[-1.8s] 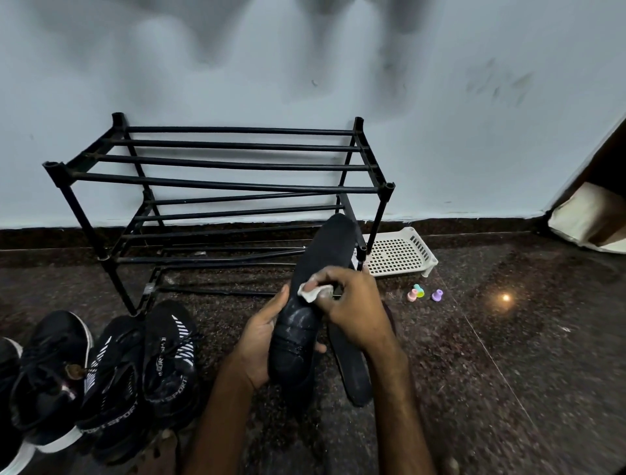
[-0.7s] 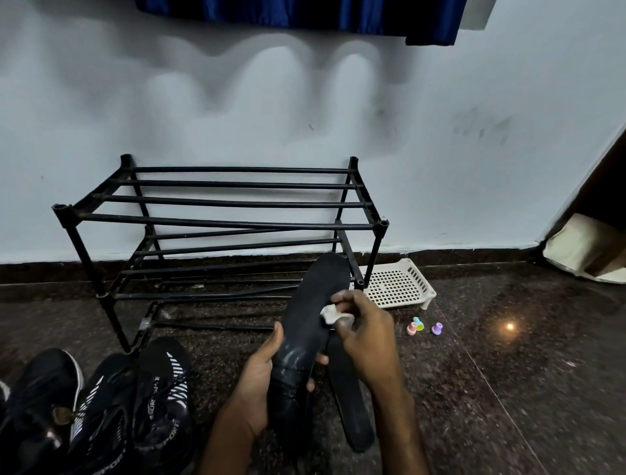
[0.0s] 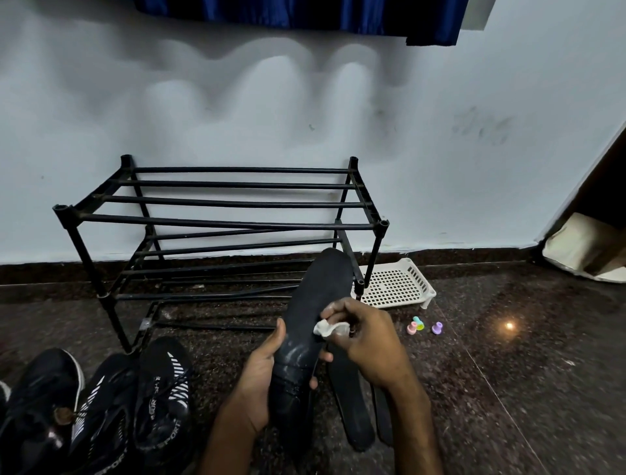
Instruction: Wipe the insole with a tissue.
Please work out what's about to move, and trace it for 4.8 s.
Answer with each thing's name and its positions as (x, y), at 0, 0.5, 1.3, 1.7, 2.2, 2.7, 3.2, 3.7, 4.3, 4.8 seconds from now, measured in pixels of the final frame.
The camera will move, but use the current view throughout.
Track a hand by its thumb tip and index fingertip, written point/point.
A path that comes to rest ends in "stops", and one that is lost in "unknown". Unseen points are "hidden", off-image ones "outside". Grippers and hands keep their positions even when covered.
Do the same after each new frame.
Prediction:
black insole: (307, 325) (307, 325) (314, 325) (311, 332) (306, 336) (308, 339) (312, 348) (284, 344) (292, 319) (291, 321)
white tissue: (331, 329) (329, 314) (349, 300) (328, 311) (345, 310) (356, 292) (391, 297) (352, 324) (309, 339) (308, 339)
left hand: (289, 318)/(326, 335) (290, 316)/(329, 331) (299, 316)/(334, 332) (301, 318)/(331, 328) (291, 322)/(321, 332) (293, 322)/(328, 336) (294, 330)/(328, 348) (266, 327)/(301, 330) (269, 320)/(316, 327) (262, 322)/(311, 321)
right hand: (329, 330)/(326, 316) (336, 315)/(324, 305) (350, 305)/(342, 293) (332, 311)/(321, 306) (335, 314)/(336, 308) (352, 299)/(350, 288) (374, 288)/(383, 281) (348, 321)/(351, 315) (300, 340)/(300, 332) (295, 336)/(299, 334)

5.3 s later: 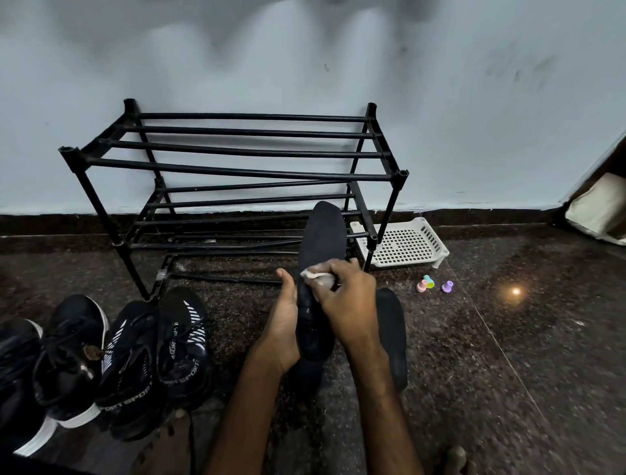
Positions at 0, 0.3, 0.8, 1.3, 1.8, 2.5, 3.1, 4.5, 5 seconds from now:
black insole: (319, 260) (313, 267) (305, 275) (310, 250) (303, 270) (309, 282) (314, 268) (322, 304) (317, 305)
white tissue: (318, 278) (325, 278) (348, 278) (307, 275) (307, 296) (317, 272) (302, 294) (367, 268) (346, 275)
left hand: (282, 269)/(341, 278) (279, 268)/(333, 275) (272, 264)/(319, 264) (286, 270)/(327, 275) (275, 271)/(320, 273) (289, 273)/(332, 281) (279, 271)/(328, 285) (304, 287)/(343, 301) (300, 288)/(339, 308)
right hand: (307, 280)/(309, 277) (313, 278)/(317, 277) (340, 271)/(348, 268) (304, 275)/(303, 272) (303, 295)/(304, 292) (318, 274)/(316, 268) (302, 297)/(295, 291) (368, 267)/(367, 263) (348, 277)/(345, 270)

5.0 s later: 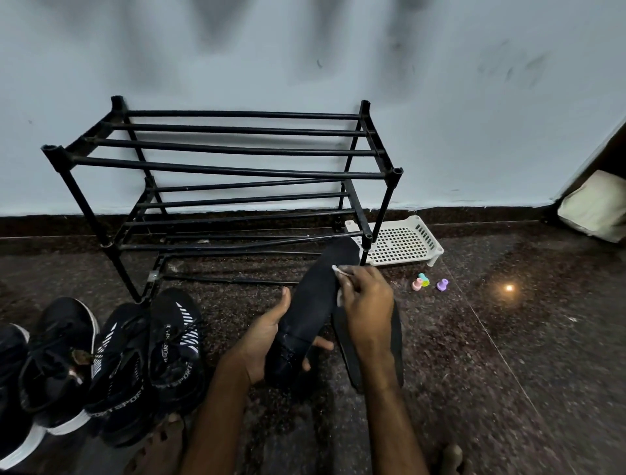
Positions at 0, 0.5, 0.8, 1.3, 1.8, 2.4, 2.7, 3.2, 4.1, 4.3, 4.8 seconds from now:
black insole: (311, 306) (287, 290) (279, 283) (289, 272) (294, 268) (262, 261) (243, 253) (247, 260) (246, 266) (247, 261) (260, 266)
white tissue: (340, 274) (320, 310) (304, 316) (312, 308) (310, 258) (313, 275) (281, 302) (281, 303) (270, 307) (285, 308) (279, 297)
left hand: (293, 288)/(333, 308) (270, 277)/(299, 285) (264, 270)/(280, 281) (265, 269)/(308, 271) (285, 278)/(297, 271) (266, 269)/(281, 262) (249, 264)/(275, 253) (229, 265)/(272, 256) (226, 267)/(273, 251) (226, 265)/(273, 248) (235, 269)/(287, 254)
right hand: (342, 277)/(339, 269) (326, 304)/(329, 295) (299, 296)/(296, 298) (300, 292)/(301, 287) (317, 261)/(313, 249) (316, 275)/(318, 270) (284, 306)/(279, 299) (275, 302)/(276, 299) (264, 306)/(263, 302) (280, 305)/(279, 304) (275, 292)/(276, 292)

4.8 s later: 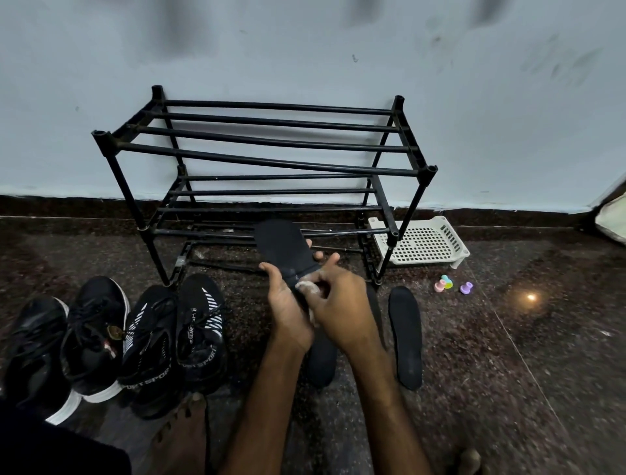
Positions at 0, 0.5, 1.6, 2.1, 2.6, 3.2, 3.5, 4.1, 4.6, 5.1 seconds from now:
black insole: (290, 257) (290, 251) (306, 241) (306, 234) (306, 239) (311, 241) (321, 238) (333, 254) (334, 258) (323, 258)
white tissue: (308, 289) (318, 294) (316, 278) (316, 284) (330, 273) (316, 284) (314, 274) (358, 256) (369, 242) (351, 252)
left hand: (266, 258)/(316, 247) (270, 261)/(319, 249) (294, 259)/(339, 259) (293, 256)/(331, 254) (298, 257)/(328, 246) (296, 258)/(325, 254) (303, 258)/(338, 256) (309, 254)/(348, 258) (308, 260)/(352, 269) (308, 259)/(339, 265)
right hand: (305, 283)/(305, 283) (312, 288)/(313, 287) (313, 273)/(311, 270) (312, 277)/(311, 272) (327, 271)/(322, 266) (312, 280)/(307, 279) (315, 272)/(310, 271) (362, 258)/(352, 252) (372, 248)/(366, 238) (355, 259)/(349, 249)

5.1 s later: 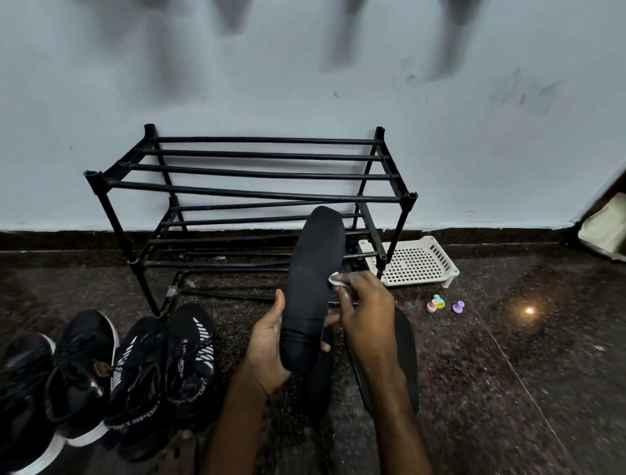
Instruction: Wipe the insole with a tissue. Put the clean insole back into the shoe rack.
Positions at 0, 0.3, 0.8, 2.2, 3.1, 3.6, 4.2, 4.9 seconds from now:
black insole: (310, 287) (275, 325) (273, 362) (276, 351) stops
white tissue: (337, 280) (340, 339) (332, 364) (380, 353) (410, 329) (428, 288) (392, 264) (389, 263)
left hand: (294, 290)/(326, 293) (258, 322)/(287, 325) (259, 354)/(280, 364) (364, 330)/(361, 342) (402, 328)/(399, 331) (358, 307)/(366, 297) (385, 310)/(387, 305) (372, 305)/(375, 301)
right hand: (342, 287)/(335, 277) (346, 324)/(346, 323) (335, 352)/(338, 355) (373, 331)/(395, 352) (407, 333)/(413, 322) (432, 298)/(427, 286) (397, 274)/(389, 264) (387, 271)/(379, 260)

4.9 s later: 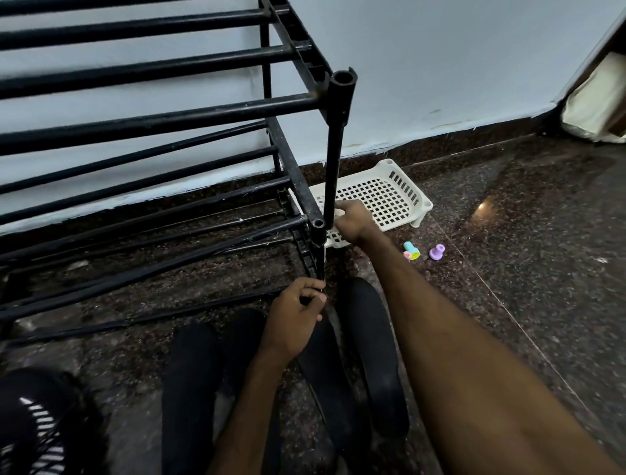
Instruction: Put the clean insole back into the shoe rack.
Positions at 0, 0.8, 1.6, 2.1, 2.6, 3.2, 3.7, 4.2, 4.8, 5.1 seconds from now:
white tissue: (335, 217) (337, 231) stops
black insole: (376, 353) (376, 353) (399, 362) (369, 336) (281, 242) (263, 194) (253, 190) (247, 180) stops
left hand: (321, 292)/(324, 285) (329, 305)/(336, 309) (399, 395)/(403, 389) (363, 452)/(360, 413) (243, 286)/(248, 268) (230, 212)/(235, 204) (222, 220)/(230, 219) (280, 311)/(293, 358) (308, 415)/(315, 424) (310, 420)/(314, 410)
right hand: (337, 226)/(323, 211) (408, 292)/(404, 271) (445, 414)/(439, 418) (457, 452)/(441, 445) (348, 350)/(317, 354) (287, 245)/(274, 254) (280, 249)/(271, 260) (366, 342)/(367, 373) (354, 426)/(367, 420) (342, 453)/(371, 414)

